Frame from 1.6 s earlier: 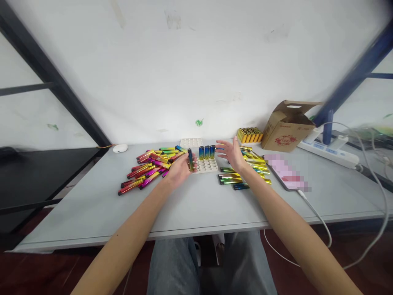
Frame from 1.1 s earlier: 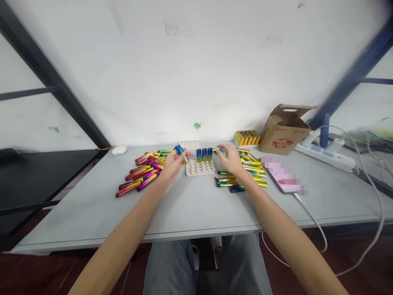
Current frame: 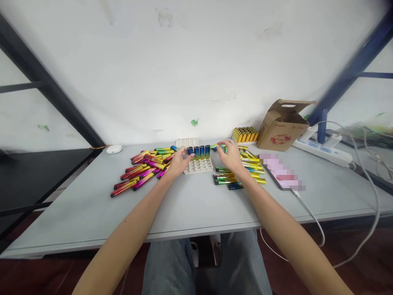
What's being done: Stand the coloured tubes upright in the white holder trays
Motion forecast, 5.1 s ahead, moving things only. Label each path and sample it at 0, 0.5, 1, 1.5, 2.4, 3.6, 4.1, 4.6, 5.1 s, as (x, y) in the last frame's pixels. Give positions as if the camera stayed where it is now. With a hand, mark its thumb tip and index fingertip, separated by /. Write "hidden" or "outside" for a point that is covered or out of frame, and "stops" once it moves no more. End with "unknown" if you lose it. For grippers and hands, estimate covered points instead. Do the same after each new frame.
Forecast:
blue and gold lighter: hidden (216, 149) (214, 155) (215, 158) (225, 142) (205, 155) (187, 154) (184, 157) (183, 156)
left hand: (195, 154)/(193, 152) (193, 156)/(193, 153) (193, 163)/(189, 153) (195, 170)/(191, 162) (198, 176)/(195, 162) (207, 165)/(211, 165) (195, 158)/(196, 159) (182, 145)/(187, 159) (183, 146)/(185, 158)
right hand: (218, 146)/(217, 145) (220, 148)/(219, 145) (221, 157)/(212, 152) (221, 159)/(213, 157) (217, 144)/(218, 142) (203, 155)/(202, 151) (219, 137)/(209, 141) (230, 134)/(215, 138) (233, 133)/(220, 137)

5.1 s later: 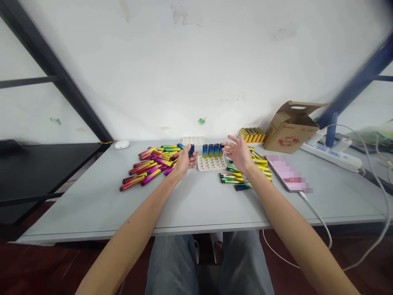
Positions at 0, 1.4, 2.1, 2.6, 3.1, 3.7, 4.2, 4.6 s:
blue and gold lighter: (191, 153) (195, 151) (191, 147) (195, 150) (198, 151) (197, 145) stops
left hand: (192, 143)/(193, 155) (197, 146)/(200, 149) (195, 145)/(195, 143) (198, 149)/(198, 146) (198, 153)/(199, 155) (205, 172)/(199, 152) (201, 169)/(198, 150) (199, 169)/(198, 153)
right hand: (241, 133)/(228, 136) (244, 131)/(225, 138) (225, 147)/(224, 145) (220, 158)/(217, 153) (218, 158)/(217, 154) (240, 151)/(232, 147) (234, 154)/(230, 146) (229, 154)/(226, 147)

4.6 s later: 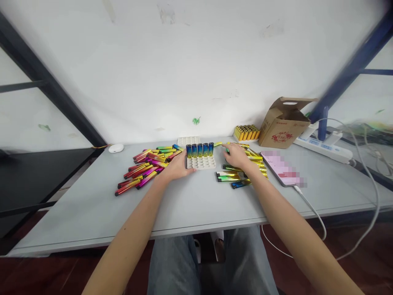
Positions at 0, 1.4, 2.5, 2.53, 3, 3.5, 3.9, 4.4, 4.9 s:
green and gold lighter: (228, 150) (222, 141) (197, 157) (194, 155) (186, 155) (189, 160) (188, 159) (190, 159) (192, 156)
left hand: (196, 169)/(194, 153) (199, 167)/(196, 151) (207, 157)/(204, 160) (203, 153)/(201, 159) (185, 142)/(190, 156) (190, 149)/(191, 160) (189, 149)/(191, 158) (190, 146)/(193, 158) (196, 150)/(198, 151)
right hand: (225, 152)/(222, 145) (219, 141)/(221, 141) (217, 139)/(207, 148) (218, 138)/(208, 147) (228, 134)/(217, 141) (230, 131)/(217, 141) (233, 130)/(217, 140) stops

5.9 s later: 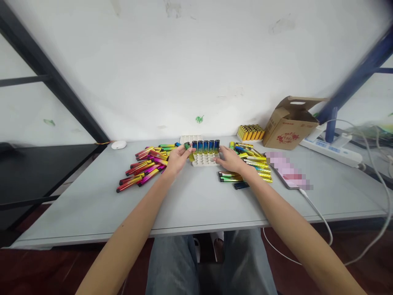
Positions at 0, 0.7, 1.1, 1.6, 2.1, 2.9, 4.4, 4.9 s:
green and gold lighter: (230, 179) (230, 179) (230, 179) (230, 179) (230, 179) (224, 170) (219, 151) (220, 150)
left hand: (194, 147)/(193, 145) (193, 151)/(190, 147) (193, 154)/(191, 145) (201, 170)/(190, 146) stops
right hand: (215, 158)/(217, 153) (215, 159)/(215, 152) (214, 159)/(215, 151) (216, 157)/(217, 154) (222, 175)/(222, 167) (224, 171)/(219, 169) (219, 143)/(214, 147) (220, 144)/(214, 144)

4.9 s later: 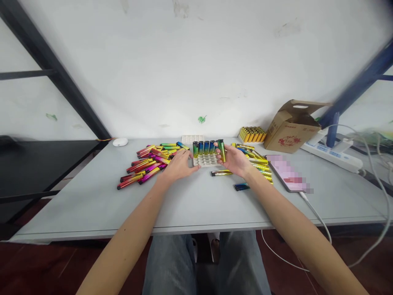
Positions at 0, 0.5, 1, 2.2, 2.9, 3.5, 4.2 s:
green and gold lighter: (222, 151) (214, 156) (201, 157) (193, 160) (192, 158) (193, 159) (196, 154)
left hand: (199, 166)/(194, 158) (213, 166)/(212, 161) (209, 157)/(206, 159) (194, 146)/(196, 160) (194, 149)/(194, 156) (195, 149)/(196, 157) (200, 149)/(200, 151)
right hand: (223, 145)/(217, 144) (215, 152)/(217, 148) (224, 141)/(219, 141) (213, 169)/(216, 154) (217, 165)/(217, 151) (217, 165)/(217, 151) (223, 149)/(221, 142)

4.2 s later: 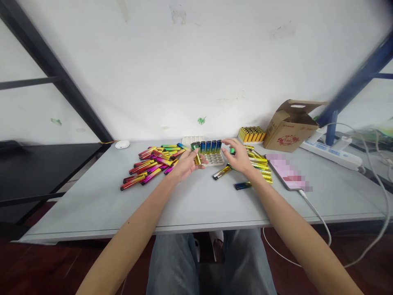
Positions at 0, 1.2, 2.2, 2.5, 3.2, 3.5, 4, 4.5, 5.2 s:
green and gold lighter: (196, 155) (209, 149) (203, 151) stops
green and gold lighter: hidden hidden hidden (235, 167) (235, 164) (231, 159) (228, 151) (224, 153) (229, 153)
left hand: (200, 149)/(200, 151) (196, 154)/(194, 150) (201, 162)/(195, 149) (203, 165)/(195, 150) (201, 165)/(195, 148) (201, 164)/(195, 148) (200, 163)/(196, 150) stops
right hand: (222, 149)/(220, 142) (214, 146)/(214, 145) (213, 150)/(208, 141) (227, 157)/(220, 157) (234, 170)/(236, 167) (230, 159)/(233, 161) (226, 148)/(224, 148) (224, 146)/(223, 154) (228, 145)/(231, 155)

